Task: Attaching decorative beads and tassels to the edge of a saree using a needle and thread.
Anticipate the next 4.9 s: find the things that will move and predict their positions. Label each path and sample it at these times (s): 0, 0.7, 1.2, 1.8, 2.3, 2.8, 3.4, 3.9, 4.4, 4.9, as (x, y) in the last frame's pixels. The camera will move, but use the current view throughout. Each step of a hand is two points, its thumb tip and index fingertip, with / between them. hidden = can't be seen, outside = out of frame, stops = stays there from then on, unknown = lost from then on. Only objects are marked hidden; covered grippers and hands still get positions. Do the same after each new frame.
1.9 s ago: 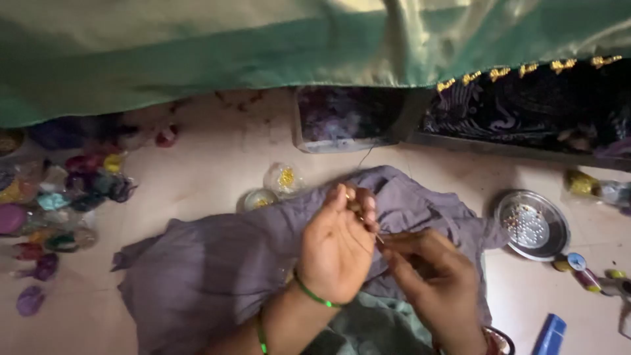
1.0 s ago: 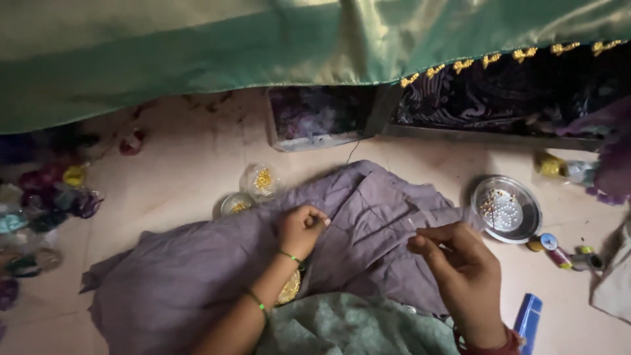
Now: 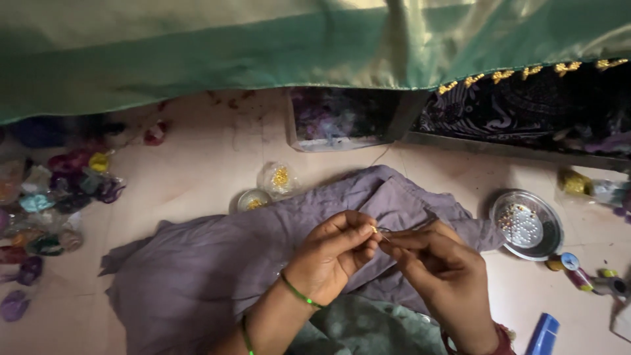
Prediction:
sewing needle with thread: (383, 237) (381, 239) (379, 241) (368, 249) (372, 257) (377, 259) (370, 258) (359, 262) stops
pinch of small gold beads: (375, 229) (374, 234) (380, 243) (356, 241) (352, 247) (352, 248) (351, 251) (357, 261) (357, 263) (363, 265)
left hand: (362, 228)/(368, 225) (361, 233)/(367, 229) (367, 241)/(376, 243) (347, 237)/(354, 188) (358, 254)/(361, 203) (361, 249)/(365, 202) (357, 256)/(355, 201) (337, 248)/(345, 196) (337, 250)/(339, 190) (345, 249)/(351, 196)
right hand: (400, 255)/(391, 239) (397, 259)/(387, 241) (384, 254)/(385, 232) (376, 265)/(379, 253) (383, 273)/(377, 256) (388, 272)/(379, 256) (377, 271)/(372, 258) (375, 279)/(368, 264) (369, 278)/(364, 265) (369, 278)/(365, 265)

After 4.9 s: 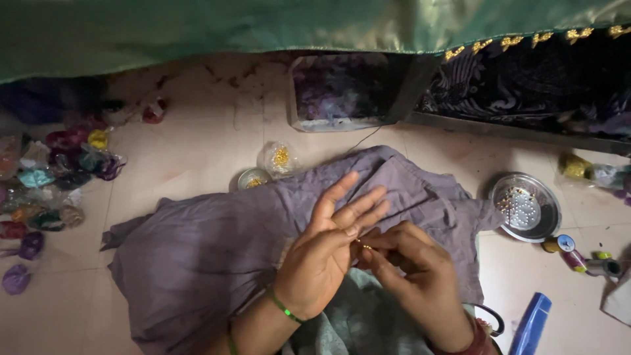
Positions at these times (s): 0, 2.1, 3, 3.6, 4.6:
sewing needle with thread: (362, 245) hidden (419, 104) (416, 103) (379, 156)
green and gold silk saree: (315, 26) (315, 26) outside outside outside
left hand: (347, 229)/(355, 177) (407, 111)/(408, 99) (406, 93)/(412, 94) (405, 96)/(409, 95) (369, 171)/(375, 175)
right hand: (370, 259)/(367, 246) outside (418, 105)/(420, 95) (421, 105)/(428, 92) (392, 142)/(389, 117)

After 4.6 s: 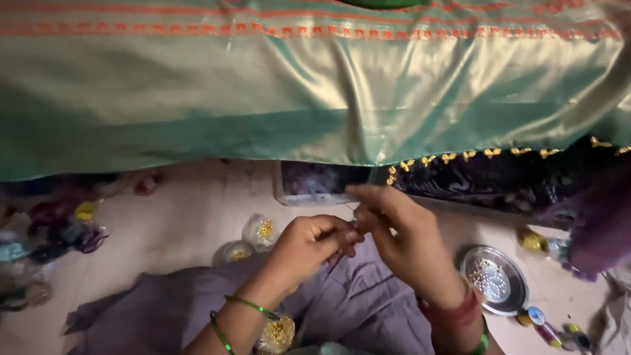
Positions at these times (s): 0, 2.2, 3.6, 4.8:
sewing needle with thread: (359, 223) hidden (381, 180) (374, 209)
green and gold silk saree: (315, 81) (358, 81) (322, 83) (332, 76)
left hand: (351, 234)/(356, 238) (382, 164)/(377, 184) (373, 174)/(375, 174) (361, 243)/(367, 241)

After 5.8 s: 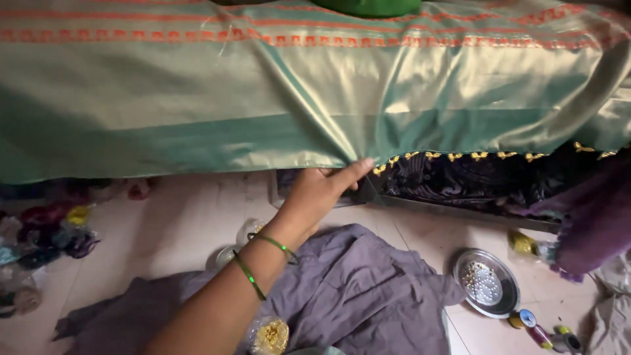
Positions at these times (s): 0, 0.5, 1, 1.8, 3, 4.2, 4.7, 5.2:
green and gold silk saree: (311, 87) (315, 84) (313, 84) (305, 82) (248, 129) stops
left hand: (367, 165)/(366, 169) (362, 158)/(367, 173) (367, 163)/(367, 167) (368, 167)/(371, 172) (324, 199)/(324, 184) (273, 326)/(281, 321) (279, 316)/(280, 313) (232, 231)/(236, 238)

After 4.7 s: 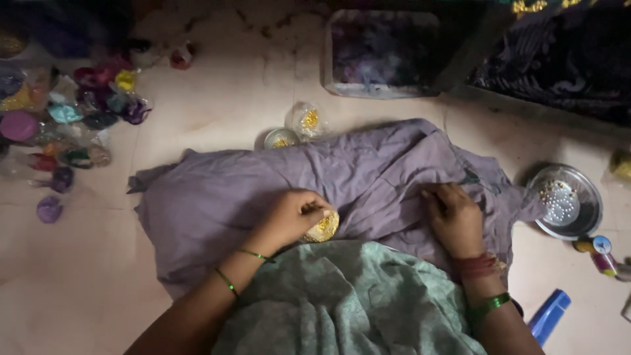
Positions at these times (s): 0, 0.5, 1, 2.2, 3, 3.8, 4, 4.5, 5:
pinch of small gold beads: hidden hidden hidden hidden (342, 168) (367, 165) (371, 167) (368, 170) (369, 173)
left hand: (328, 214)/(329, 212) (279, 120)/(283, 129) (280, 124)/(286, 118) (278, 121)/(280, 120) (333, 149)/(341, 150) (335, 128)/(350, 141) (338, 125)/(356, 140) (337, 127)/(355, 142) (341, 134)/(359, 148)
right hand: (426, 195)/(427, 189) (429, 194)/(435, 193) (426, 197)/(426, 188) (429, 197)/(427, 188) (422, 187)/(412, 181) (389, 202)/(390, 193) (392, 201)/(393, 192) (389, 199)/(391, 192) (384, 197)/(388, 192)

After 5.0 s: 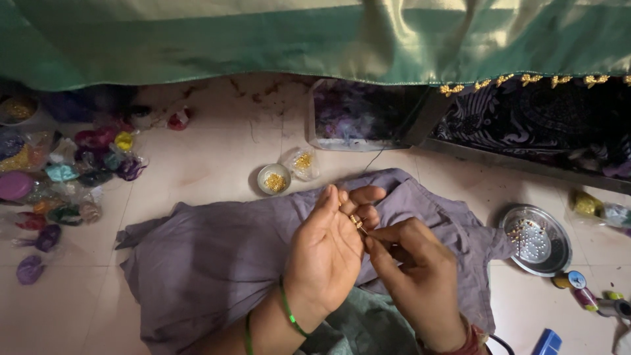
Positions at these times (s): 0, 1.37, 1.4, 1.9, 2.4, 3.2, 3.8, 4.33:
sewing needle with thread: (364, 232) (364, 233) (364, 233) (371, 231) (374, 230) (380, 244) (364, 243) (367, 243)
pinch of small gold beads: (356, 221) (356, 222) (356, 222) (365, 228) (375, 233) (379, 243) (351, 229) (356, 231)
left hand: (329, 188)/(346, 199) (325, 187)/(339, 199) (325, 187)/(340, 199) (341, 199)/(355, 204) (355, 216)/(361, 219) (371, 234)/(365, 212) (347, 226)/(341, 186) (356, 226)/(354, 186)
right hand: (371, 242)/(374, 237) (372, 246)/(376, 239) (372, 246)/(375, 239) (375, 244)/(378, 233) (385, 250)/(385, 239) (379, 253)/(386, 216) (371, 258)/(372, 239) (376, 258)/(377, 242)

